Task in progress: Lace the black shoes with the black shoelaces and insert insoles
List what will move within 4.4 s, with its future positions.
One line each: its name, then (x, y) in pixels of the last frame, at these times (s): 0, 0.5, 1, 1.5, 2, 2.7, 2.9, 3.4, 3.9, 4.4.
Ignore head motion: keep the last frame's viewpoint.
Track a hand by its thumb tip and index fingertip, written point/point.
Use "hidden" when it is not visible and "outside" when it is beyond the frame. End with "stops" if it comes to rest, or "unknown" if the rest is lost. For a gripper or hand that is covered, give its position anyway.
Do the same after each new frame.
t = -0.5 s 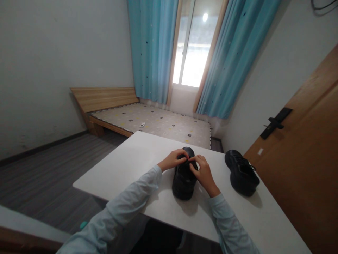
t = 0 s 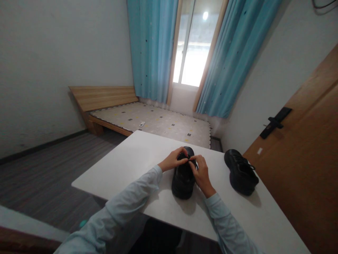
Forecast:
left hand: (188, 160)/(188, 156) (188, 162)/(188, 158) (189, 162)/(190, 159) (188, 163)/(189, 157) (189, 163)/(189, 160) (188, 161)/(188, 159) (188, 160)/(187, 158) (180, 149)/(178, 146) (185, 151)/(189, 153) (187, 152)/(186, 162)
right hand: (191, 162)/(190, 161) (192, 161)/(191, 161) (191, 161)/(192, 160) (193, 160)/(194, 160) (192, 161)/(193, 160) (196, 159)/(197, 160) (198, 158)/(201, 157) (212, 154)/(213, 155) (203, 155)/(201, 157) (193, 161)/(193, 162)

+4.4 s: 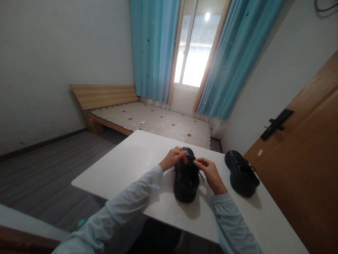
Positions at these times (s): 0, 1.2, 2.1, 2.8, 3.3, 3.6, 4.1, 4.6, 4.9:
black shoelace: (191, 159) (194, 161) (196, 159) (197, 160) (197, 160) (198, 160) (193, 161) (188, 160) (188, 160)
left hand: (187, 152)/(186, 162) (191, 167)/(191, 160) (191, 167)/(190, 159) (191, 167)/(190, 159) (191, 163)/(189, 160) (192, 167)/(188, 164) (191, 158)/(191, 164) (190, 161)/(186, 160) (189, 162)/(186, 161)
right hand: (194, 162)/(194, 162) (194, 163)/(197, 156) (199, 160)/(202, 160) (199, 162)/(200, 160) (202, 161)/(200, 158) (209, 160)/(206, 157) (200, 166)/(196, 155) (190, 171)/(190, 157) (189, 170)/(190, 157)

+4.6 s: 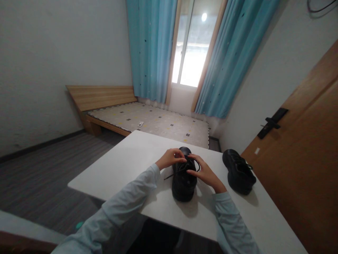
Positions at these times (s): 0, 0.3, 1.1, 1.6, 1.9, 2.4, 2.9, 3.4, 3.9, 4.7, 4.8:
left hand: (187, 161)/(184, 160) (186, 162)/(184, 160) (186, 156)/(184, 157) (188, 159)/(183, 152) (187, 155)/(181, 152) (186, 161)/(183, 156) (180, 158)/(182, 154) (178, 154)/(180, 152) (177, 155)/(179, 156) (183, 155)/(184, 154) (184, 157)/(186, 155)
right hand: (188, 171)/(188, 156) (187, 169)/(187, 157) (188, 168)/(187, 156) (188, 167)/(188, 156) (188, 167)/(188, 156) (188, 167)/(188, 156) (188, 167)/(189, 156) (188, 167)/(188, 156) (189, 167)/(190, 157) (193, 160)/(193, 160) (192, 160)/(193, 161)

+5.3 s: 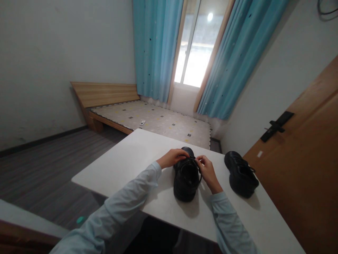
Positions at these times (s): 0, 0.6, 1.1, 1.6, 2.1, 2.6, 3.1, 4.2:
left hand: (186, 158)/(190, 158) (187, 155)/(189, 158) (188, 170)/(191, 154) stops
right hand: (195, 159)/(196, 161) (196, 156)/(197, 158) (199, 158)/(202, 155) (201, 160)/(199, 159) (200, 161)/(203, 163) (208, 158)/(212, 160) (209, 157)/(212, 158) (211, 156)/(213, 156)

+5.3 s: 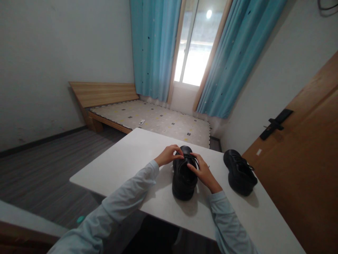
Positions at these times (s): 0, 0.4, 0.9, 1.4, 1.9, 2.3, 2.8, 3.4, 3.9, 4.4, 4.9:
black shoelace: (187, 157) (187, 156) (186, 156) (186, 157) (186, 155) (186, 155) (184, 154) (183, 155) (182, 152) (180, 149) (181, 147)
left hand: (185, 158)/(183, 157) (185, 156)/(182, 156) (185, 154)/(183, 155) (185, 159)/(182, 158) (185, 154)/(183, 156) (186, 153)/(182, 154) (185, 150)/(182, 153) (182, 159)/(181, 156) (178, 150)/(176, 150) (175, 143)/(174, 143) (177, 142)/(175, 143)

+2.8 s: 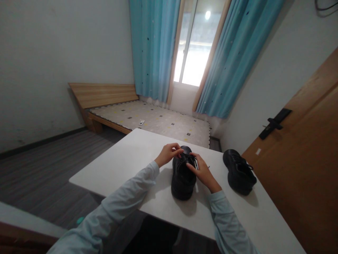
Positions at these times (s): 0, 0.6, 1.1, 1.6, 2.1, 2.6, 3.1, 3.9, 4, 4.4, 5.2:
black shoelace: (184, 155) (182, 156) (181, 152) (180, 149) (180, 148) (179, 145) (185, 158) (188, 157) stops
left hand: (185, 150)/(181, 153) (181, 159)/(180, 156) (177, 150)/(176, 150) (175, 143)/(173, 143) (176, 143)/(174, 143) (175, 141)/(173, 143) (178, 150)/(178, 156) (183, 158)/(185, 154) (183, 159)/(186, 154) (184, 160)/(186, 154) (183, 154)/(185, 154)

